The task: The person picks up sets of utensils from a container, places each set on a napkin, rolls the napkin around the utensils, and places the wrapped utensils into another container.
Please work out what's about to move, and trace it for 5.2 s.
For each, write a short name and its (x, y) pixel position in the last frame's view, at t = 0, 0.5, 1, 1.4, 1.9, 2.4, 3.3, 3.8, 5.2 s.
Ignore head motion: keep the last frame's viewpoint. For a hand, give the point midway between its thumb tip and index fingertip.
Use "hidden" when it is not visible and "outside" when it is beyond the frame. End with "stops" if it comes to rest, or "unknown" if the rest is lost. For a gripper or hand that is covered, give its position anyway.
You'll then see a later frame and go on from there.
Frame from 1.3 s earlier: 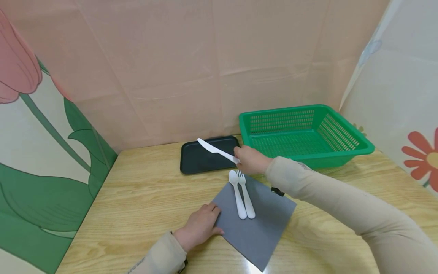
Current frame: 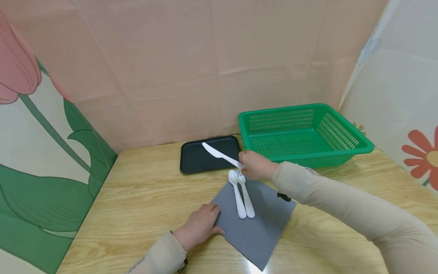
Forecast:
white plastic knife: (223, 156) (225, 158) (226, 160) (228, 163) (231, 164) (235, 168) (242, 172) (246, 175) (253, 182)
right hand: (250, 168) (252, 171) (253, 174) (255, 177) (258, 179) (261, 183) (267, 189) (271, 195) (274, 203)

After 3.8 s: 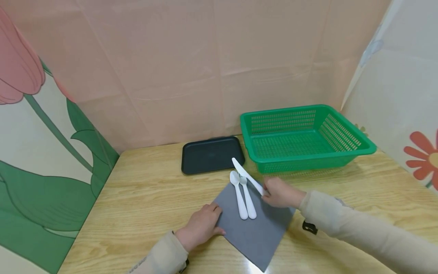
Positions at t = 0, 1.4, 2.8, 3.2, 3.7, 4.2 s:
white plastic knife: (248, 176) (254, 182) (256, 186) (255, 189) stops
right hand: (272, 195) (276, 204) (274, 208) (269, 207) (266, 206) (265, 205)

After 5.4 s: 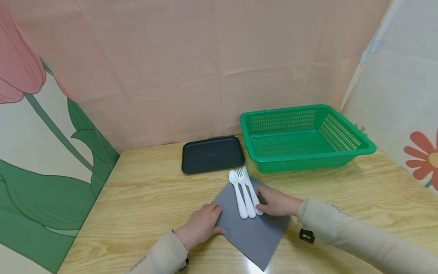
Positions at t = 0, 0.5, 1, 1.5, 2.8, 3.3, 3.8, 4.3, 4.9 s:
white plastic knife: (252, 190) (247, 175) stops
gray cloth napkin: (253, 221) (253, 221) (253, 221) (252, 221) (251, 218) (250, 213) (248, 204) stops
left hand: (231, 223) (234, 222) (237, 227) (238, 229) (235, 220) (236, 217) (233, 218) (233, 214) (232, 212)
right hand: (264, 204) (271, 208) (284, 226) (284, 228) (281, 221) (282, 216) (283, 211) (282, 208) (281, 206)

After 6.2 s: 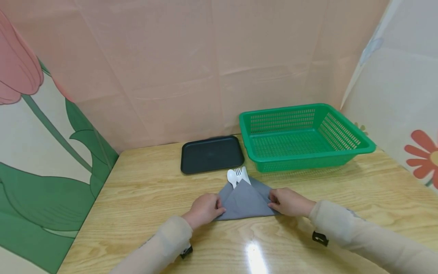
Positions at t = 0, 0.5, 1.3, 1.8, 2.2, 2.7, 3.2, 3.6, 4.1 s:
left hand: (230, 211) (236, 205) (242, 208) stops
right hand: (279, 207) (275, 203) (269, 205) stops

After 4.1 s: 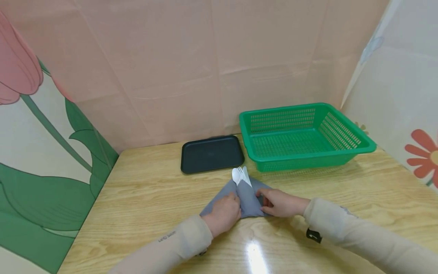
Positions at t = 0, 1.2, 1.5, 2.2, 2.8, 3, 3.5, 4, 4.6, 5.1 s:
left hand: (245, 208) (261, 203) (260, 205) stops
right hand: (266, 204) (267, 204) (267, 204) (281, 194) (297, 202) (296, 203) (296, 201) (292, 199) (282, 196) (274, 196)

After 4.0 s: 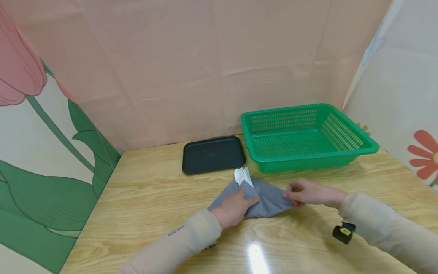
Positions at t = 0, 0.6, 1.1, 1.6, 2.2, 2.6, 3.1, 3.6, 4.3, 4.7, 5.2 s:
gray cloth napkin: (257, 199) (254, 198) (252, 197) (251, 197) (251, 201) (249, 201) (249, 201) (247, 201) stops
left hand: (260, 206) (260, 208) (260, 207) (260, 207) (252, 206) (253, 205) (252, 205) (251, 202) (249, 199) stops
right hand: (294, 199) (283, 197) (276, 196) (272, 197) (271, 198) (266, 198) (263, 200) (262, 201) (259, 202) (258, 202) (254, 203)

